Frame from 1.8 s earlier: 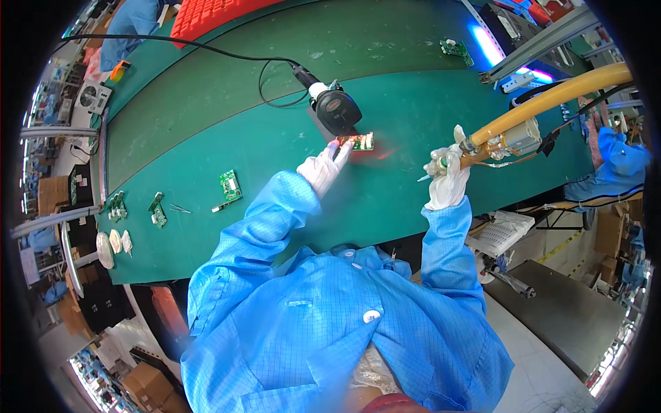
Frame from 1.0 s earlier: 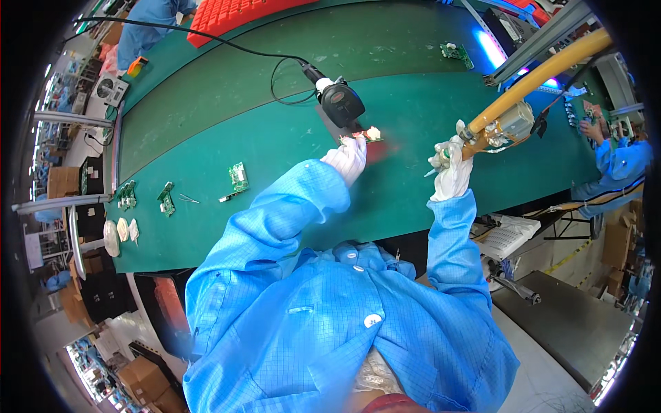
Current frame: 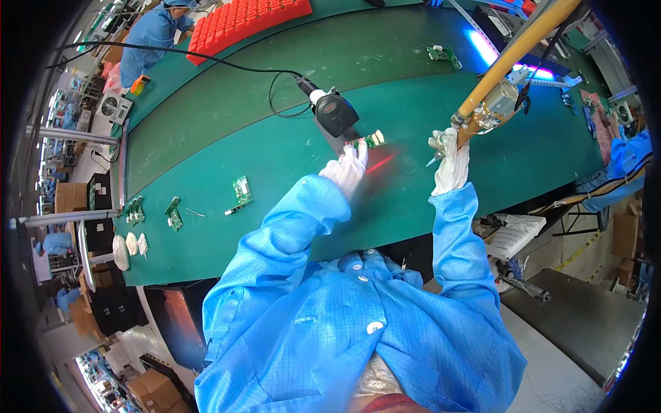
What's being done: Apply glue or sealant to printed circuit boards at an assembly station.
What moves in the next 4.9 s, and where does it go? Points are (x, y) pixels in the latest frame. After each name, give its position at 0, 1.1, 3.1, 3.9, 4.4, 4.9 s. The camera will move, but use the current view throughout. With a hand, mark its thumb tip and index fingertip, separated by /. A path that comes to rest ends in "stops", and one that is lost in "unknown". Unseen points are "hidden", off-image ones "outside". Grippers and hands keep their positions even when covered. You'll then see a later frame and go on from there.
glue dispenser gun with yellow hose: (479, 117) (465, 67) stops
green circuit board with side strip: (368, 141) (357, 155) (273, 191) stops
green circuit board with side strip: (442, 54) (442, 54) (442, 54) (474, 145) (379, 207) (355, 231)
left hand: (348, 166)/(359, 143) (348, 183)/(346, 160) (319, 198)/(310, 201) (349, 198)/(346, 198) (367, 221)/(346, 148) (352, 255)/(342, 194)
right hand: (452, 131)/(453, 123) (392, 169)/(402, 147) (438, 83)/(444, 78) (498, 173)/(500, 167) (421, 209)/(417, 194) (394, 225)/(388, 219)

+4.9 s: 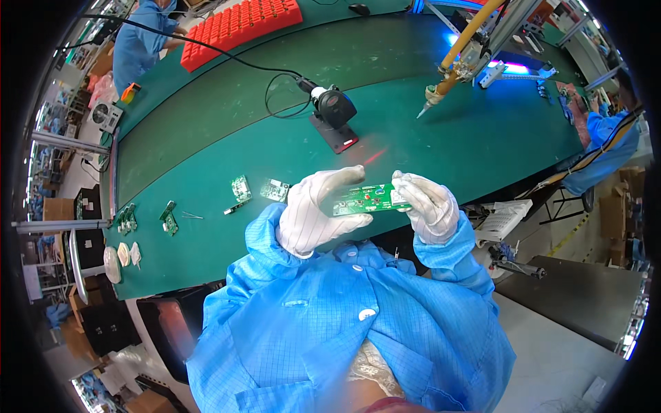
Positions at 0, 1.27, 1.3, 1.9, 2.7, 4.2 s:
glue dispenser gun with yellow hose: (454, 74) (451, 77) (449, 81) (430, 110) stops
green circuit board with side strip: (370, 199) (354, 163) (354, 162) (369, 166) (368, 162) (364, 163)
left hand: (367, 224)/(354, 169) (340, 174)/(340, 171) (341, 175)/(340, 172) (367, 182)/(363, 174) (368, 181)/(365, 171) (361, 181)/(357, 170)
right hand: (400, 197)/(398, 187) (430, 79)/(422, 84) (428, 84)/(419, 88) (398, 125)/(382, 126) (407, 122)/(384, 121) (401, 120)/(388, 118)

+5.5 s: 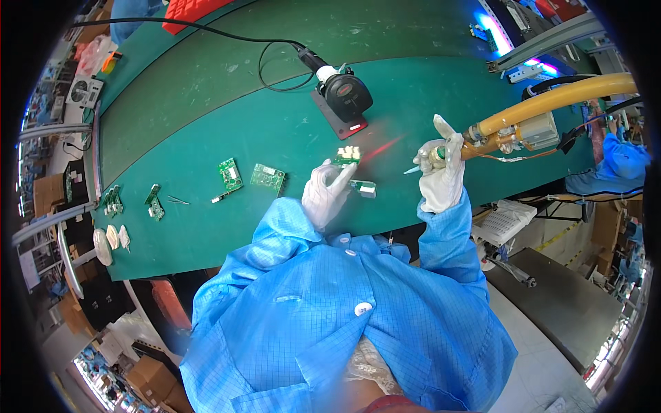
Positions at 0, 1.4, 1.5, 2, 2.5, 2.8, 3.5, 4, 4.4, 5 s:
green circuit board with side strip: (348, 160) (371, 131) (372, 127) (370, 123) (368, 124) (369, 123) (365, 123) (372, 125) stops
left hand: (342, 194)/(354, 167) (356, 157)/(372, 142) (358, 155)/(373, 140) (359, 151)/(372, 134) (356, 149)/(369, 134) (355, 150)/(369, 134) (351, 145)/(366, 133) (357, 148)/(371, 135) stops

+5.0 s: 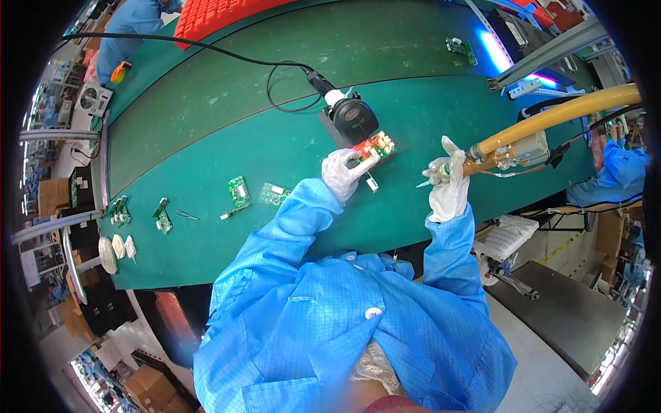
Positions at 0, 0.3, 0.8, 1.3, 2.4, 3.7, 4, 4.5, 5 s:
glue dispenser gun with yellow hose: (490, 161) (489, 161) (486, 158) (491, 144) (520, 116) stops
green circuit board with side strip: (375, 148) (374, 145) (373, 144) hidden (374, 147) (372, 143) (371, 143) (368, 139) (385, 193)
right hand: (462, 153)/(443, 141) (462, 153)/(443, 140) (461, 152)/(443, 138) (466, 147)/(451, 136) (394, 149)/(394, 138) (388, 146)/(387, 130) (388, 146)/(386, 131) (381, 148)/(382, 138) (398, 203)/(406, 183)

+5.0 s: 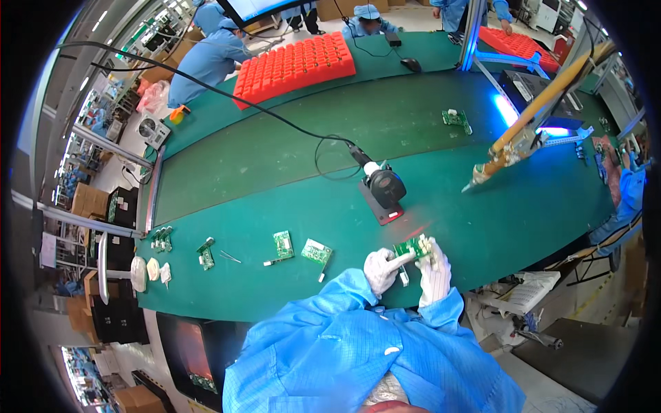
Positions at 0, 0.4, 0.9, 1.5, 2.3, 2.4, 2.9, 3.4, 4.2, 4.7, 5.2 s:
green circuit board with side strip: (411, 249) (402, 211) (402, 205) (401, 204) (421, 253) (422, 262) (411, 266) (393, 262) (376, 261) (368, 283) (369, 275)
left hand: (393, 267)/(412, 255) (392, 232)/(401, 217) (389, 225)/(401, 210) (391, 225)/(399, 211) (406, 284)/(420, 275) (405, 291)/(419, 281) (395, 286)/(415, 279) (374, 280)/(395, 266) (370, 280)/(381, 259) (361, 283)/(358, 278) (322, 268)/(319, 266)
right hand: (422, 258)/(430, 240) (415, 218)/(419, 201) (412, 214)/(419, 196) (411, 211)/(415, 193) (441, 277)/(451, 247) (443, 282)/(454, 253) (435, 279)/(445, 251) (415, 271)/(420, 243) (401, 265)/(402, 245) (378, 268)/(384, 264) (374, 284)/(388, 279)

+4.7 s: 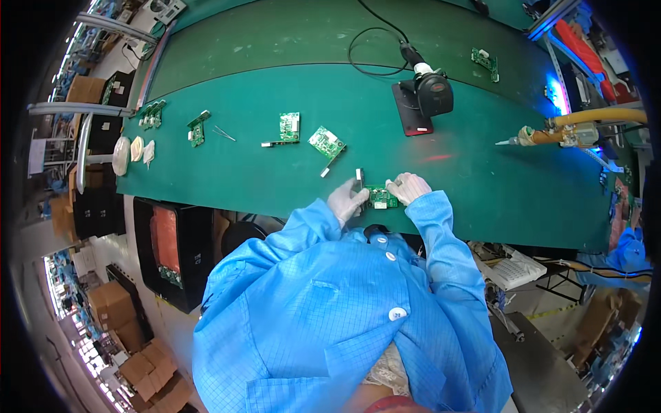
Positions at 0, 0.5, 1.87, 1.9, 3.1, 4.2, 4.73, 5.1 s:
glue dispenser gun with yellow hose: (561, 136) (561, 136) (561, 136) (561, 136) (561, 136) (549, 158) (540, 173) (541, 174)
green circuit board with side strip: (381, 197) (387, 188) hidden hidden (377, 144) stops
green circuit board with side strip: (484, 60) (484, 60) (484, 60) (475, 48) (470, 228) (456, 178) (455, 184) (460, 182)
left hand: (368, 194)/(364, 188) (328, 166)/(325, 163) (355, 149)/(357, 141) (354, 147)/(356, 139) (427, 189)/(423, 186) (427, 181)/(413, 189) (437, 191)/(430, 187) (442, 192)/(433, 180)
right hand: (389, 184)/(395, 183) (381, 200)/(396, 199) (483, 69)/(492, 73) (483, 71)/(491, 75) (489, 179)/(495, 152) (523, 136)/(521, 132) (504, 154)/(498, 142) (500, 154)/(498, 141)

